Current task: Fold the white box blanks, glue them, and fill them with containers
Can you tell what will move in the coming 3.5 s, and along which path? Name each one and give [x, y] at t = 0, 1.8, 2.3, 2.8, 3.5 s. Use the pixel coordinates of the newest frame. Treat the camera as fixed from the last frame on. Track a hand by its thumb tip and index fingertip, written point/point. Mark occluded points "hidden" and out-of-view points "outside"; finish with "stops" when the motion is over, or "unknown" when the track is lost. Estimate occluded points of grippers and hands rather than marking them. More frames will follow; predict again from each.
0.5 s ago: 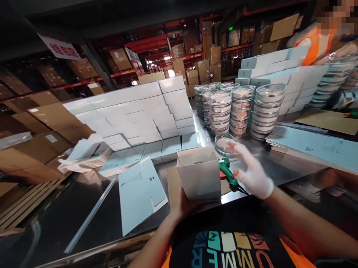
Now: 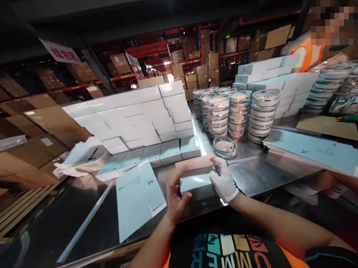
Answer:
green hot glue gun: hidden hidden [220, 169] [223, 187] [223, 187]
white and pale blue box: [198, 186] [193, 180] [189, 180] [191, 181] [196, 179]
left hand: [191, 189]/[184, 175] [189, 176]/[182, 169] [176, 174]/[173, 168] [182, 179]/[174, 173] [185, 193]/[171, 161]

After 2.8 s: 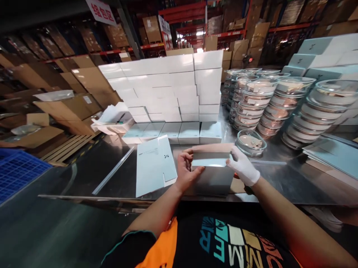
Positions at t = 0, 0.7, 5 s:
white and pale blue box: [211, 171] [211, 170] [136, 127]
white and pale blue box: [156, 165] [156, 165] [221, 172]
left hand: [203, 167]/[194, 158] [203, 181]/[193, 145] [221, 166]/[212, 152]
right hand: [221, 160]/[220, 150] [220, 174]/[225, 155] unknown

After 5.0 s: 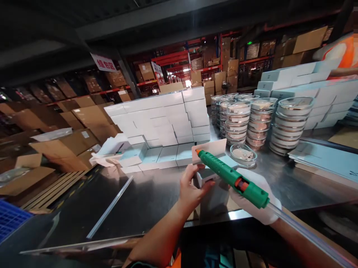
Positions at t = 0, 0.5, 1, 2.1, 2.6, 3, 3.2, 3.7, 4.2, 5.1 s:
green hot glue gun: hidden [245, 168] [240, 178] [240, 178] [240, 178] [240, 178] [240, 178] [231, 180] [237, 169] [237, 173]
white and pale blue box: [215, 186] [210, 188] [220, 196] [174, 149] [219, 195] [210, 190] [207, 193] [201, 190] [202, 188] [210, 187]
round clear container: [243, 155] [243, 155] [243, 155] [247, 159] [239, 180] hidden hidden hidden hidden hidden
left hand: [214, 180]/[204, 168] [199, 174]/[193, 165] [206, 180]/[202, 171] [171, 172]/[154, 158] [206, 205]/[194, 184] unknown

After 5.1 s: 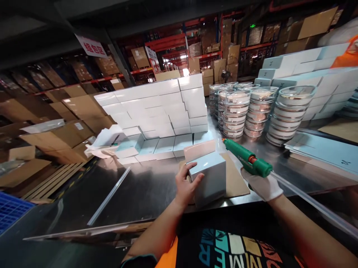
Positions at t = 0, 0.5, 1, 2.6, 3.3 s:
white and pale blue box: [208, 176] [203, 174] [205, 175] [151, 140] [141, 142]
left hand: [203, 173]/[197, 165] [195, 170]/[191, 163] [197, 176]/[195, 167] [149, 146]/[149, 150] [149, 154]/[140, 157]

